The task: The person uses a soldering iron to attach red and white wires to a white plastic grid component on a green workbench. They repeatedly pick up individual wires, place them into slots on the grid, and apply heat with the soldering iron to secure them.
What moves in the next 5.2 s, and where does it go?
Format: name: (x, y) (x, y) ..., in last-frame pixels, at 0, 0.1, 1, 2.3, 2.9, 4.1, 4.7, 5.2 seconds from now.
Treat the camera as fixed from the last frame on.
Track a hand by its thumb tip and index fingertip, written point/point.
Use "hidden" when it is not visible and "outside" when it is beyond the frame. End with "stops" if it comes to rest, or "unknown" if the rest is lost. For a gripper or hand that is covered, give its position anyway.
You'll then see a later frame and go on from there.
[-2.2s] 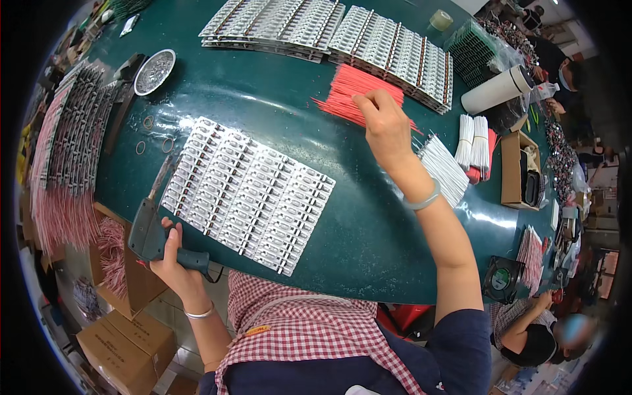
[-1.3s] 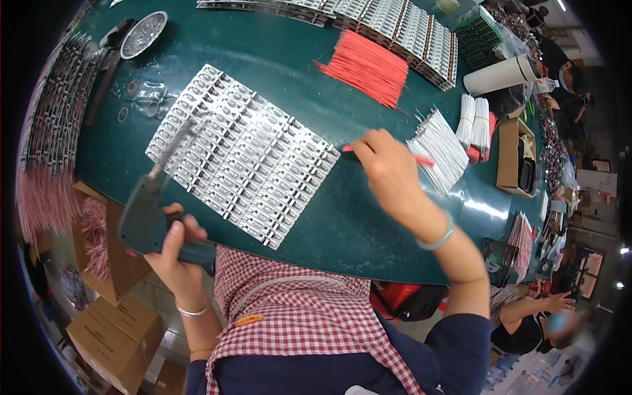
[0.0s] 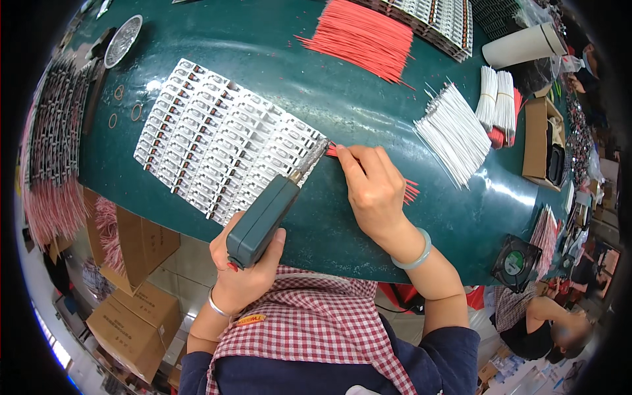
dark green soldering gun: (270, 211) (271, 210) (254, 221) (252, 226) (256, 228) (251, 237) (241, 242) (243, 245)
small bunch of red wires: (373, 168) (373, 169) (368, 174) (367, 174) (363, 181) (359, 188) (358, 188) (352, 194)
right hand: (351, 169)/(346, 147) (351, 169)/(346, 147) (346, 175)/(342, 156) (343, 174)/(341, 156) (336, 179)/(334, 163) (335, 188)/(330, 171) (333, 188)/(329, 172) (330, 197)/(325, 179)

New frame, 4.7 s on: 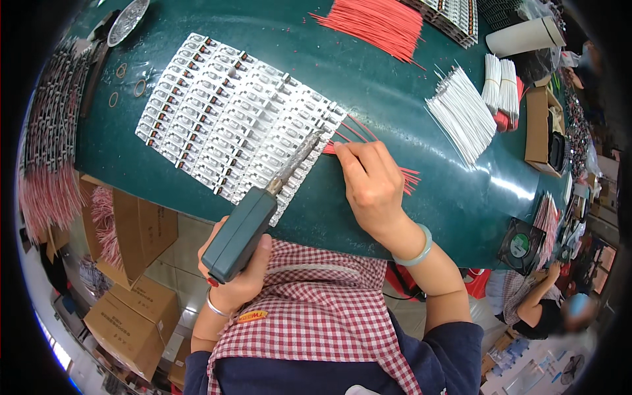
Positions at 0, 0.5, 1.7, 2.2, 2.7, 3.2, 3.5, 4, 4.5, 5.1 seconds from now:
dark green soldering gun: (249, 221) (251, 225) (247, 233) (256, 231) (245, 239) (249, 238) (252, 237) (238, 246) (245, 244) (235, 250)
small bunch of red wires: (372, 163) (367, 169) (361, 177) (361, 179) (360, 178) (355, 185) (356, 186) (354, 185) (351, 192) (351, 193)
left hand: (263, 241)/(253, 224) (262, 245)/(255, 229) (258, 251)/(251, 236) (262, 250)/(256, 238) (257, 258)/(249, 241) (257, 257)/(250, 243) (258, 255)/(252, 244) (251, 261)/(241, 244) (253, 262)/(246, 248) (248, 266)/(241, 251)
right hand: (346, 164)/(343, 146) (343, 173)/(339, 153) (337, 181)/(333, 161) (336, 175)/(330, 161) (335, 178)/(333, 161) (331, 186)/(327, 168) (329, 186)/(326, 169) (329, 187)/(326, 170) (327, 189)/(320, 177) (325, 192)/(321, 177)

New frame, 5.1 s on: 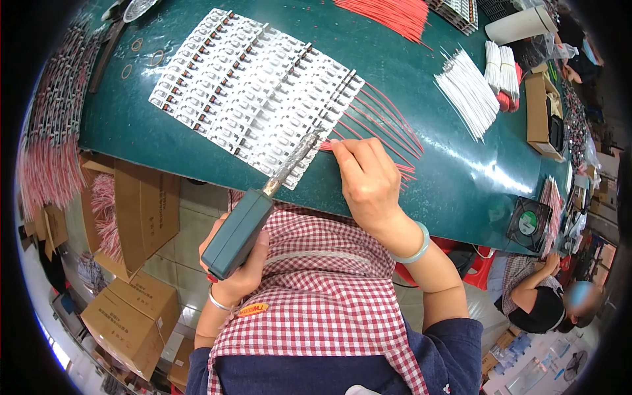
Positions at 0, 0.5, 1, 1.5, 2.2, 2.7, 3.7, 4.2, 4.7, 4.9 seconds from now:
dark green soldering gun: (247, 222) (249, 221) (256, 219) (243, 229) (252, 227) (248, 230) (243, 235) (246, 235) (250, 234) (242, 238)
small bunch of red wires: (368, 159) (364, 164) (364, 166) (361, 169) (358, 173) (358, 173) (356, 172) (352, 180) stops
left hand: (261, 239)/(254, 223) (260, 240)/(254, 223) (263, 239)/(255, 227) (257, 245)/(248, 230) (261, 245)/(253, 233) (258, 247)/(251, 235) (256, 250)/(247, 237) (256, 252)/(248, 241) stops
right hand: (342, 159)/(339, 143) (340, 169)/(336, 149) (338, 170)/(335, 151) (336, 170)/(333, 153) (333, 171)/(327, 159) (333, 171)/(328, 159) (330, 172)/(328, 158) (328, 176)/(321, 166) stops

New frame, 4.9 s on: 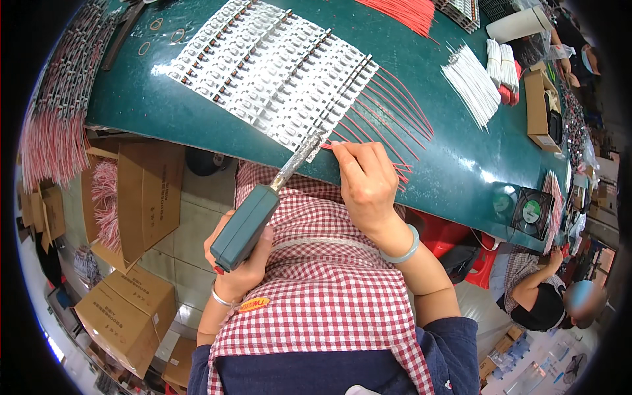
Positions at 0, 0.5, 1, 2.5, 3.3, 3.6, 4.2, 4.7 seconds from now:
dark green soldering gun: (253, 216) (253, 219) (259, 219) (250, 230) (228, 189) (224, 178) (241, 157) (240, 162)
small bunch of red wires: (367, 160) (365, 162) (363, 165) (355, 173) (402, 34) (401, 28) (394, 28) (394, 28)
small bunch of white wires: hidden hidden hidden hidden hidden hidden (466, 92) (488, 93)
left hand: (266, 232)/(259, 221) (264, 236)/(256, 221) (266, 237)/(259, 227) (260, 244)/(253, 232) (254, 210)/(240, 189) (251, 199)/(232, 176) (268, 184)/(250, 158) (268, 189)/(250, 162)
right hand: (343, 158)/(340, 144) (341, 163)/(337, 149) (337, 166)/(332, 151) (330, 174)/(327, 160) (381, 37)/(376, 27) (420, 41)/(422, 25) (455, 88)/(457, 82) (471, 87)/(465, 78)

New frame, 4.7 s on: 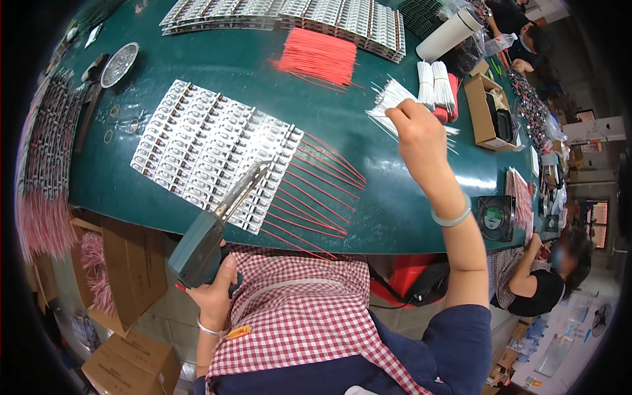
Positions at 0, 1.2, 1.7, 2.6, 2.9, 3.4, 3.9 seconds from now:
dark green soldering gun: (202, 239) (234, 215) (250, 203) (245, 208) (252, 206) (245, 205) hidden
small bunch of white wires: (417, 124) (341, 150) stops
left hand: (229, 258)/(211, 237) (253, 236)/(242, 221) (261, 221)/(255, 210) (257, 226)/(251, 212) (261, 224)/(256, 209) (251, 220)/(244, 208) unknown
right hand: (398, 123)/(391, 117) (321, 155)/(313, 143) (320, 162)/(311, 144) (319, 161)/(311, 144) (318, 162)/(312, 144) (317, 160)/(310, 142) (323, 163)/(311, 142)

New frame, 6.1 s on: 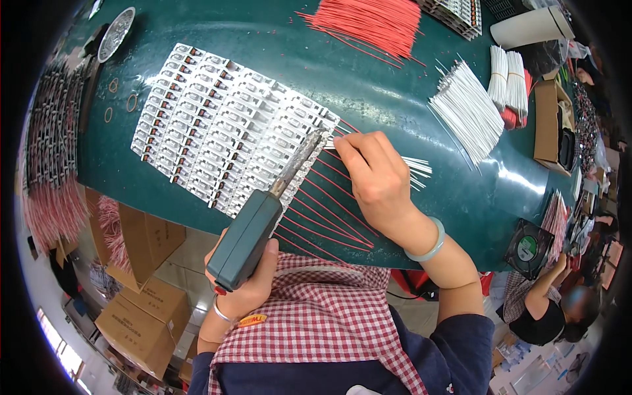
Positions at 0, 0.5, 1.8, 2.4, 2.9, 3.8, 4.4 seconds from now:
dark green soldering gun: (253, 227) (256, 230) (256, 239) (259, 242) (251, 246) (259, 244) (251, 251)
small bunch of white wires: (379, 156) (374, 164) (369, 170) (368, 170) (364, 180) (364, 184) (361, 187)
left hand: (270, 246)/(263, 234) (269, 249)/(261, 236) (267, 257)/(259, 242) (267, 259)/(262, 249) (264, 263)/(254, 246) (266, 261)/(260, 250) (262, 266)/(255, 253)
right hand: (353, 160)/(342, 140) (347, 166)/(337, 149) (338, 181)/(333, 158) (340, 177)/(331, 157) (335, 188)/(329, 165) (334, 186)/(328, 166) (332, 196)/(327, 174)

